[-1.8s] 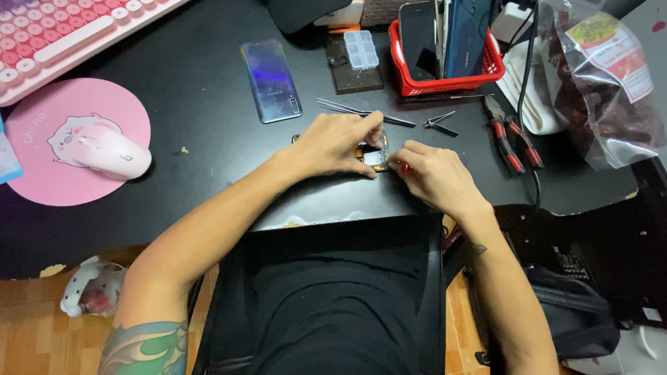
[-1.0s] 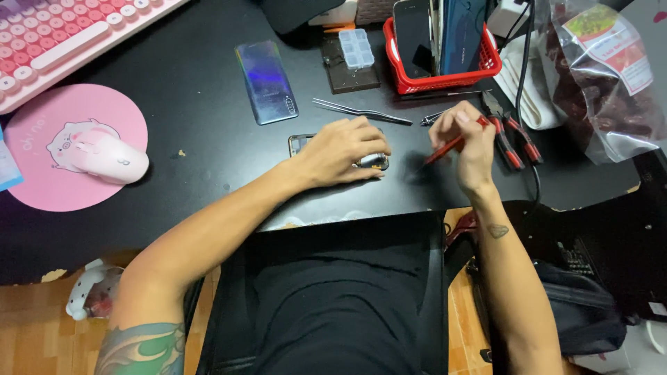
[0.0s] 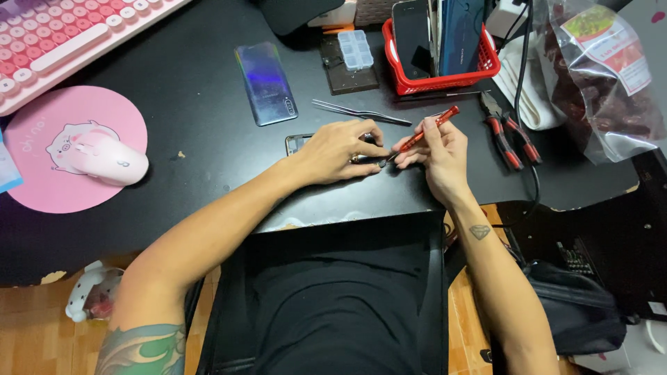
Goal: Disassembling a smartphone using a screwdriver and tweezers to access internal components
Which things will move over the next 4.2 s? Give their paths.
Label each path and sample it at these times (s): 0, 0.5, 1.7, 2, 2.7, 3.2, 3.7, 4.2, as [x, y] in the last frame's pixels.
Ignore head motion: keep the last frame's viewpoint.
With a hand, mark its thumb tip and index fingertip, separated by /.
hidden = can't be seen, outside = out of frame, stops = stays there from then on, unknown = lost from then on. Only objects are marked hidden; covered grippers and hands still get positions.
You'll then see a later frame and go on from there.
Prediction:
red precision screwdriver: [420, 135] [418, 134] [415, 135] [413, 136] [396, 135] [400, 136] stops
left hand: [378, 169]/[383, 158] [379, 170]/[386, 162] [379, 169]/[386, 162] [378, 170]/[384, 159] [378, 172]/[373, 142] [379, 174]/[367, 147] stops
right hand: [430, 119]/[419, 129] [423, 120]/[413, 131] [411, 129]/[403, 139] [402, 133]/[402, 137] [392, 144]/[403, 109] [390, 152]/[407, 116] [391, 154]/[413, 118] [389, 156]/[406, 114]

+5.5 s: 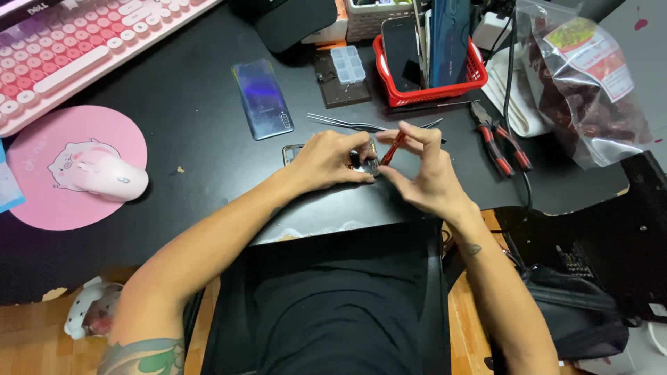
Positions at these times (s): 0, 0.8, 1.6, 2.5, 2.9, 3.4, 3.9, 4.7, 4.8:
red precision screwdriver: [393, 149] [395, 150] [397, 151] [395, 152] [422, 124] [417, 125] [416, 126] [419, 123] [421, 122]
left hand: [374, 183]/[361, 158] [371, 181]/[360, 158] [370, 177]/[361, 166] [360, 191]/[358, 184] [350, 135]/[363, 118] [333, 89]/[347, 75] [334, 87]/[337, 72] [373, 135]/[358, 111] [373, 135]/[361, 114]
right hand: [378, 166]/[399, 126] [389, 164]/[404, 128] [386, 162]/[407, 131] [385, 167]/[403, 131] [407, 131]/[450, 95] [405, 130]/[438, 102] [403, 131]/[438, 102] [409, 126]/[450, 97] [412, 124]/[454, 96]

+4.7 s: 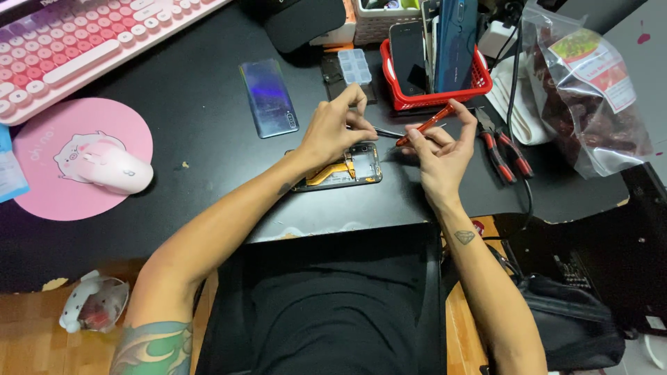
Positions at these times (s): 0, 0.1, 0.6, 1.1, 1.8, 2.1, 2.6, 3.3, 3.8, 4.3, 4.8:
red precision screwdriver: [422, 128] [424, 126] [422, 127] [417, 129] [407, 127] [402, 120] [402, 107] [391, 113] [388, 119] stops
left hand: [376, 138]/[363, 114] [376, 138]/[365, 117] [377, 156]/[371, 133] [382, 155]/[374, 132] [378, 151]/[378, 131] [378, 141]/[378, 119] [374, 144]/[374, 119] [376, 149]/[375, 119] [366, 156]/[374, 119] stops
right hand: [412, 131]/[453, 103] [415, 128]/[457, 102] [413, 129]/[459, 104] [404, 134]/[451, 108] [397, 135]/[434, 104] [396, 123]/[430, 91] [395, 115]/[419, 72] [385, 120]/[404, 81] [380, 124]/[401, 90] [376, 124]/[399, 90] [377, 129]/[394, 90]

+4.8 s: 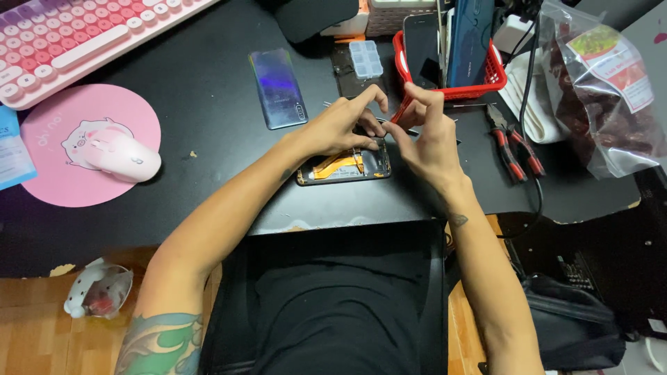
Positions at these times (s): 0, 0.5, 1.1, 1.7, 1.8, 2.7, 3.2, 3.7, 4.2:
left hand: [377, 152]/[386, 116] [377, 150]/[373, 126] [380, 152]/[363, 141] [379, 153]/[360, 142] stops

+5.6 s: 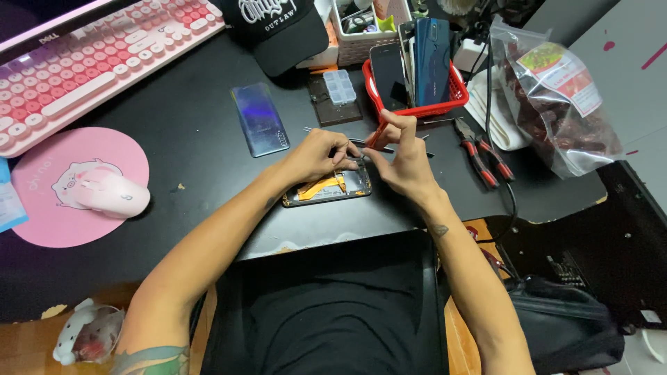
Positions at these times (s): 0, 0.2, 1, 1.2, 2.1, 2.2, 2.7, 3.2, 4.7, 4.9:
red precision screwdriver: [375, 136] [374, 138] [401, 128] [414, 137] [401, 142] [401, 142] [401, 142] [405, 140] [392, 142] [390, 146]
left hand: [357, 170]/[336, 164] [357, 170]/[336, 165] [355, 149]/[345, 139] [314, 104]/[318, 92] [331, 100]/[342, 90] [332, 98]/[347, 85] [333, 99]/[345, 90] [335, 134]/[337, 119] [350, 178]/[353, 149] [349, 178]/[353, 150]
right hand: [365, 151]/[383, 112] [361, 152]/[381, 112] [382, 140]/[424, 98] [396, 149]/[439, 113] [388, 152]/[420, 115] [387, 153]/[420, 116] [387, 152]/[417, 115] [391, 150]/[431, 112] [377, 153]/[428, 118] [372, 156]/[422, 122]

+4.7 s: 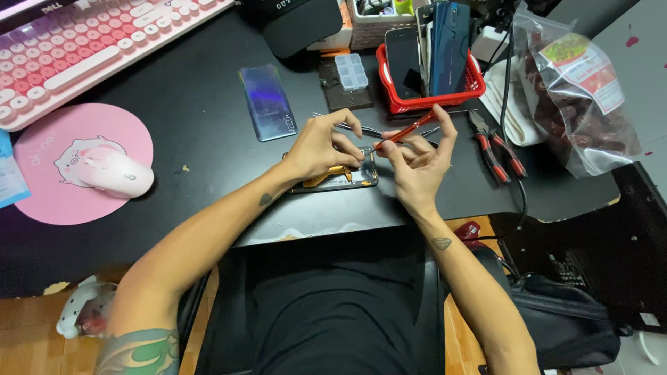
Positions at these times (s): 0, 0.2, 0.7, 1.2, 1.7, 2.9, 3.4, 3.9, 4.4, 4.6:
red precision screwdriver: [403, 132] [401, 136] [400, 137] [401, 138] [399, 139] [394, 143] [391, 142] [368, 123] [363, 124] [358, 125]
left hand: [358, 168]/[363, 138] [357, 168]/[363, 138] [358, 168]/[363, 137] [358, 170]/[365, 140] [358, 171]/[365, 151] [360, 167]/[364, 152] [360, 164]/[361, 152] [332, 151]/[356, 117] stops
right hand: [388, 143]/[443, 108] [382, 146]/[437, 113] [380, 149]/[434, 114] [382, 150]/[436, 116] [380, 151]/[432, 118] [373, 154]/[421, 125] [372, 153]/[418, 123] [359, 134]/[386, 98] [354, 137]/[377, 98] [350, 137]/[367, 99]

